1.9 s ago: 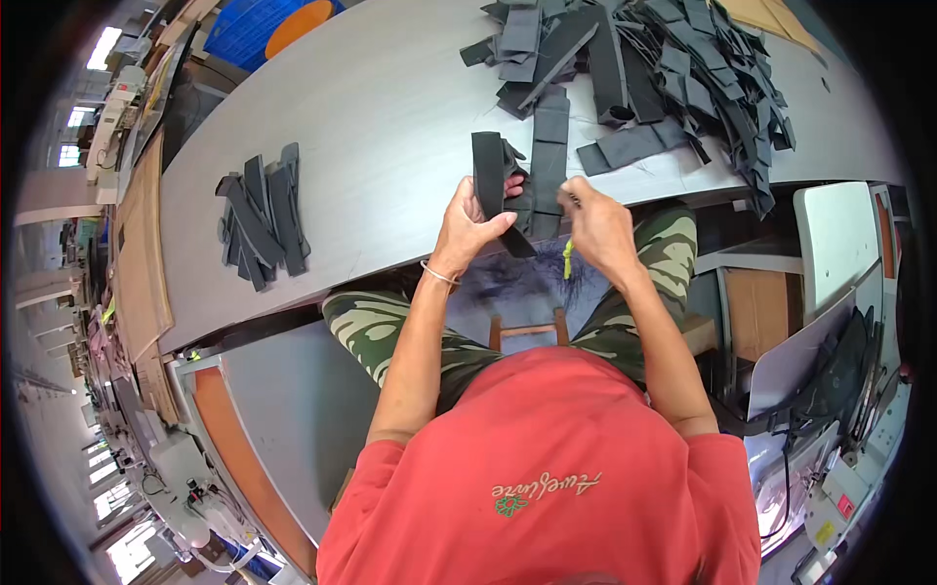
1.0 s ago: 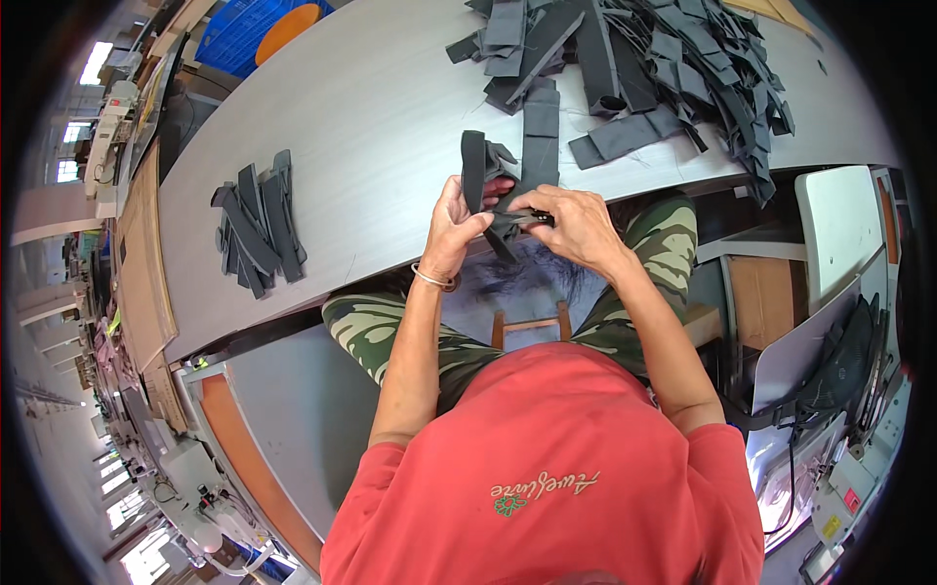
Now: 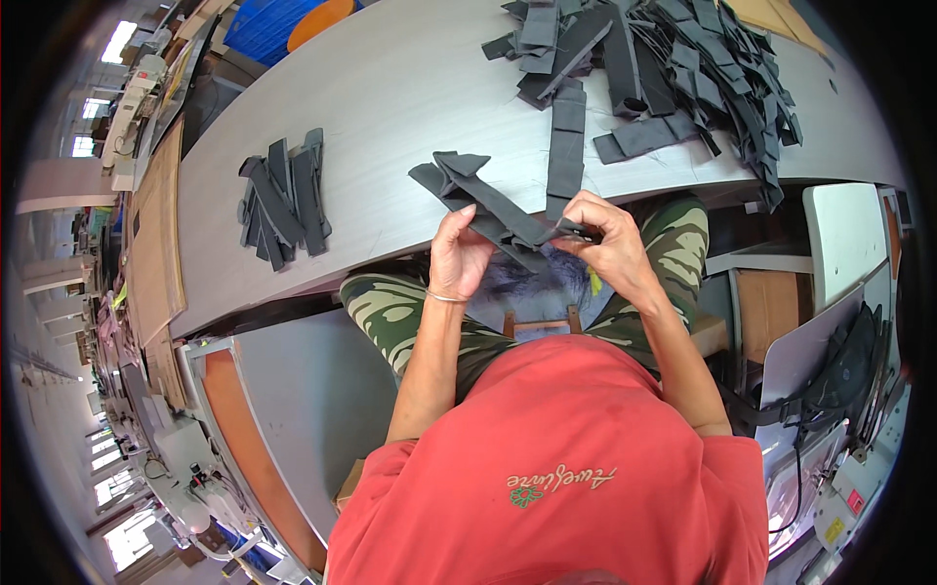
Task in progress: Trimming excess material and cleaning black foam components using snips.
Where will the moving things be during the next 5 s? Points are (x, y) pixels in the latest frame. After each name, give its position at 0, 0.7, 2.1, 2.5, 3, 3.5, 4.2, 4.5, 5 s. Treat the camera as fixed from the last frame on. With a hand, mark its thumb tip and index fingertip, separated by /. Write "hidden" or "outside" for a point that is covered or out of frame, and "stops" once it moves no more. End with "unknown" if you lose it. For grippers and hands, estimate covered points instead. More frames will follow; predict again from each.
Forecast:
thread snips with yellow-green cord: (583, 233) (579, 211) (532, 192) (560, 203) (562, 222) (533, 198) (547, 204) (541, 229) (577, 197)
black foam strap with grey loops: (488, 205) (512, 195) (507, 191) (497, 194) (483, 215) (484, 221) (481, 211) (500, 215) (489, 238)
left hand: (467, 208)/(480, 196) (512, 182)/(512, 172) (509, 188)/(508, 176) (490, 188)/(498, 178) (472, 213)/(492, 208) (503, 224)/(471, 206) (505, 235)/(458, 208) (513, 242)/(468, 209) (487, 258)/(484, 238)
right hand: (554, 247)/(561, 235) (568, 224)/(567, 194) (541, 198)/(539, 189) (556, 212)/(553, 198) (525, 232)/(524, 187) (531, 210)/(520, 179) (529, 213)/(526, 183) (530, 241)/(531, 227) (550, 196)/(539, 185)

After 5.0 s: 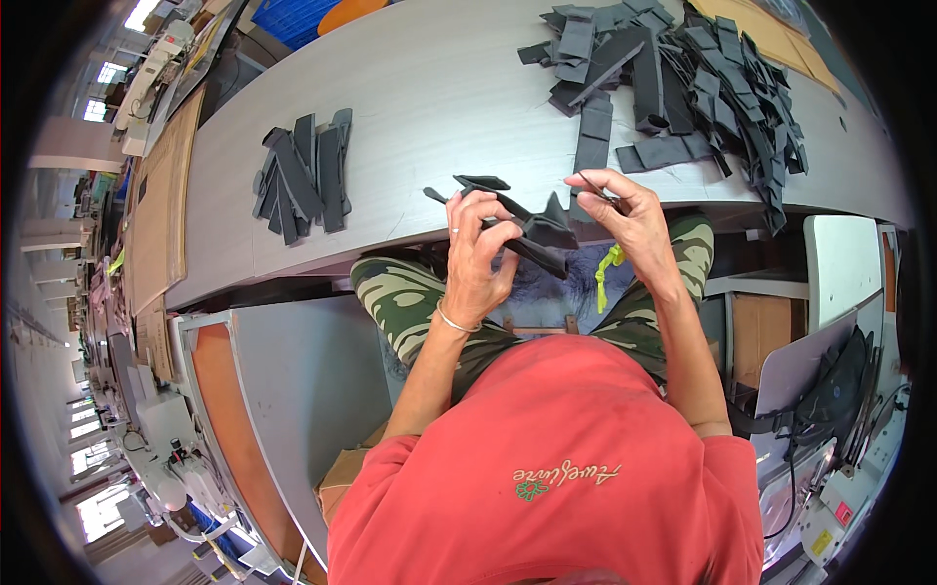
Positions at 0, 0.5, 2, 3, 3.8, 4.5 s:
thread snips with yellow-green cord: (603, 197) (578, 201) (589, 201) (568, 243) (561, 245) (574, 262)
black foam strap with grey loops: (515, 228) (541, 245) (535, 250) (531, 266) (532, 259) (531, 243)
left hand: (509, 249)/(514, 226) (528, 268)/(534, 237) (528, 224)/(509, 210) (520, 225)/(500, 212) (521, 221)/(498, 210) (500, 228)/(476, 176)
right hand: (579, 194)/(569, 183) (562, 214)/(566, 208) (565, 208)/(563, 224) (564, 245)/(552, 231) (562, 248)/(552, 235) (540, 273)/(536, 222)

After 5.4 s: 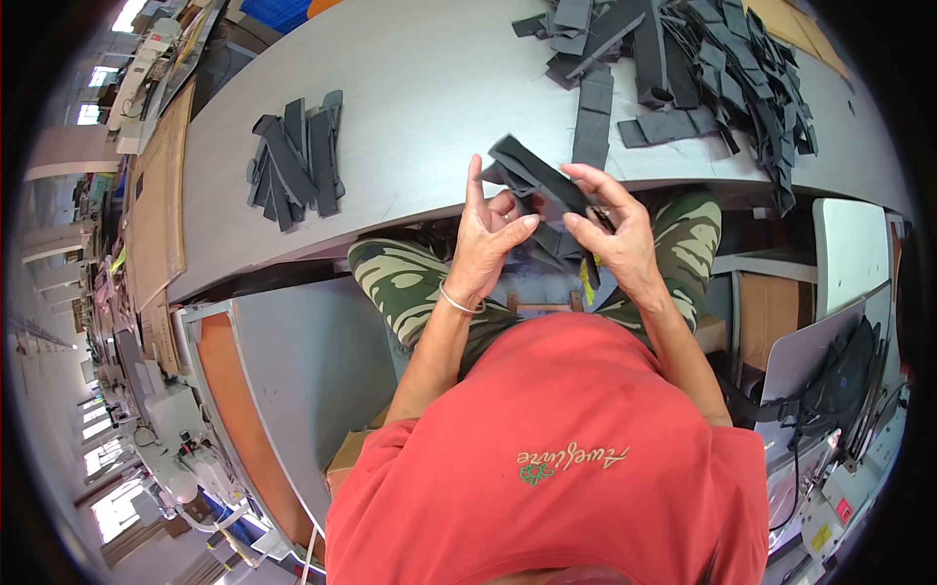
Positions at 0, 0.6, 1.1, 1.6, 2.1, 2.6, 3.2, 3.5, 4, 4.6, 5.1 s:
thread snips with yellow-green cord: (599, 221) (585, 169) (599, 171) (599, 170) (600, 171) (536, 171) (502, 189) (493, 221) (484, 216) (493, 229) (498, 220)
black foam strap with grey loops: (533, 190) (303, 118) (313, 125) (351, 122) stops
black foam strap with grey loops: hidden hidden hidden hidden hidden (351, 163) (420, 184) (409, 186) (430, 192) (444, 189) (443, 188)
left hand: (534, 218)/(477, 158) (323, 122)/(279, 112) (353, 141)/(348, 122) (289, 188)/(287, 179) (282, 188)/(287, 185) (365, 183)/(367, 182) (416, 192)/(432, 186) (412, 189)/(430, 171) (439, 187)/(437, 185) (468, 192)/(449, 190) (462, 188)/(451, 190)
right hand: (565, 223)/(564, 173) (576, 179)/(581, 155) (597, 176)/(595, 158) (598, 176)/(596, 159) (598, 176)/(597, 157) (509, 180)/(503, 153) (477, 206)/(478, 186) (468, 234)/(464, 198) (500, 222)/(482, 205) (504, 233)/(489, 222) (513, 226)/(498, 219)

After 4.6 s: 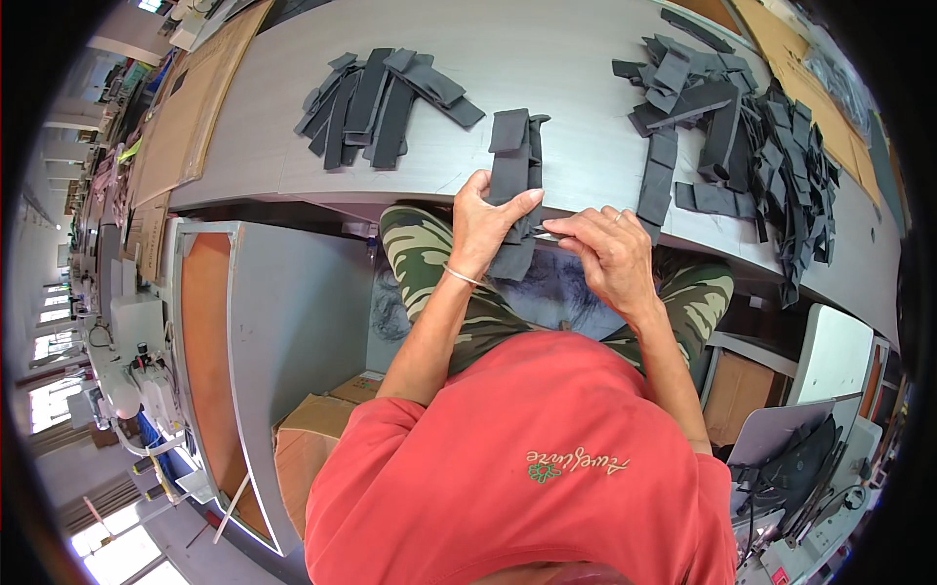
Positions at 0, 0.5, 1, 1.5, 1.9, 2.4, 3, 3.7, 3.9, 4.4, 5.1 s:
thread snips with yellow-green cord: (553, 234) (559, 228) (582, 237) (585, 227) (621, 266) (606, 219) (633, 217) (622, 228) (622, 245) (646, 201) (612, 209)
black foam strap with grey loops: (438, 89) (438, 89) (438, 89) (438, 89) (438, 89) (438, 89) (438, 89) (438, 89) (438, 89) (438, 89) (457, 108)
black foam strap with grey loops: (514, 183) (513, 182) (531, 186) (529, 172) (516, 173) (559, 183) (571, 199) (556, 196) (503, 213) (458, 186) (352, 101)
black foam strap with grey loops: (657, 183) (657, 183) (657, 183) (657, 183) (657, 183) (657, 183) (657, 183) (657, 183) (657, 183) (657, 183) (621, 158)
left hand: (537, 193)/(517, 186) (534, 188)/(517, 186) (521, 183)/(531, 191) (522, 191)/(536, 185) (523, 197)/(531, 180) (549, 235)/(555, 196) (558, 247)/(558, 208) (535, 241)/(540, 179) (506, 188)/(517, 155) (453, 162)/(456, 132) (443, 87)/(432, 64)
right hand: (561, 241)/(554, 227) (570, 238)/(560, 228) (561, 243)/(561, 221) (572, 229)/(566, 212) (583, 276)/(592, 286) (591, 228)/(588, 173) (606, 244)/(590, 187) (589, 251)/(581, 201) (585, 248)/(570, 205) (632, 208)/(651, 178) (612, 224)/(611, 196)

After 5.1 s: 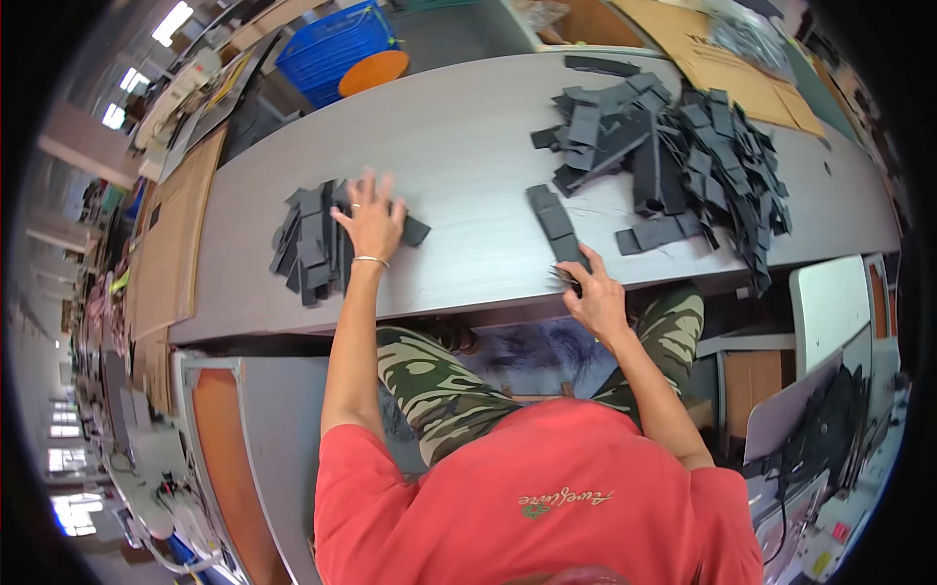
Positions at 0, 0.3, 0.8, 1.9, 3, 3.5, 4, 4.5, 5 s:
thread snips with yellow-green cord: (567, 278) (593, 277) (577, 302) (586, 280) (572, 290) (572, 297) (558, 314) (532, 332) (566, 324)
black foam strap with grey loops: (406, 227) (360, 205) (371, 228) stops
black foam strap with grey loops: (558, 233) (573, 236) (546, 272) (591, 326) (580, 344) (572, 345) (550, 320) (545, 314) (531, 314)
left hand: (391, 205)/(376, 185) (381, 221)/(374, 228) (502, 252)/(535, 241) (529, 287)/(571, 282) (535, 301)/(562, 332) (531, 307)/(552, 339) (505, 282)/(540, 297) (499, 282)/(531, 284) (485, 279)/(526, 287)
right hand: (571, 291)/(563, 267) (585, 291)/(574, 263) (559, 315)/(556, 283) (591, 286)/(586, 269) (584, 297)/(578, 278) (584, 298)/(577, 286) (571, 319)/(564, 302) (544, 336)/(541, 325) (576, 330)/(571, 312)

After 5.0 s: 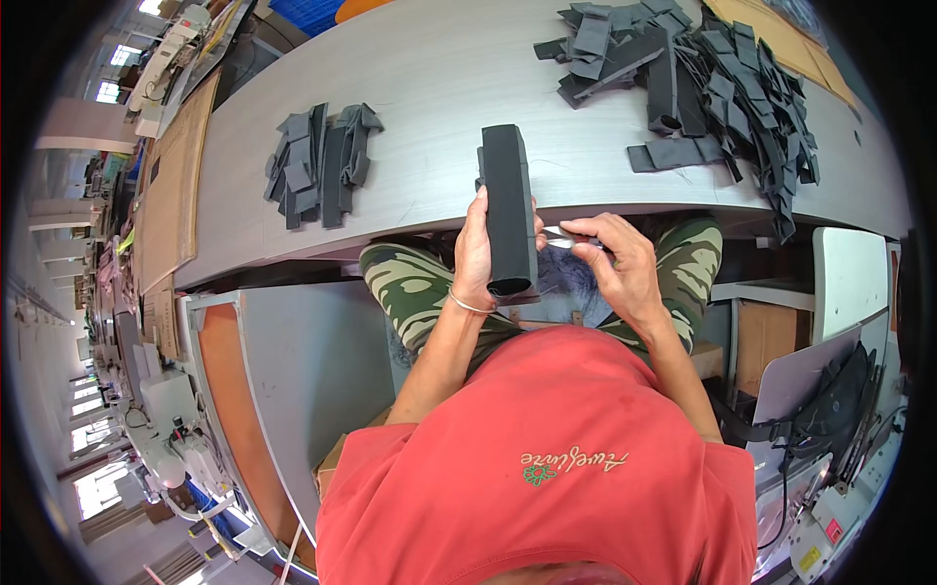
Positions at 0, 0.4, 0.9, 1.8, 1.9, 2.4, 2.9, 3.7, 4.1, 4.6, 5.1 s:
thread snips with yellow-green cord: (567, 237) (564, 227) (584, 253) (544, 245) (544, 245) (546, 249) (563, 237) (613, 195) (573, 225) (565, 231) (550, 228)
black foam strap with grey loops: (508, 209) (516, 215) (523, 196) (507, 194) (508, 194) (525, 198) (519, 202) (549, 245) (529, 229) (537, 235) (542, 235)
left hand: (477, 187)/(524, 197) (484, 189)/(525, 198) (520, 213)/(543, 198) (524, 215)/(531, 204) (524, 218)/(533, 209) (525, 223)/(539, 222) (527, 224)/(536, 210) (546, 257)/(552, 236) (527, 228)/(523, 218) (536, 237)/(530, 226) (544, 250)/(529, 235)
right hand: (578, 245)/(572, 224) (574, 238)/(569, 220) (555, 258)/(545, 227) (557, 250)/(546, 229) (559, 251)/(548, 229) (558, 255)/(544, 237) (559, 251)/(548, 222) (579, 196)/(588, 212) (569, 232)/(568, 214) (565, 235)/(565, 222) (561, 233)/(563, 223)

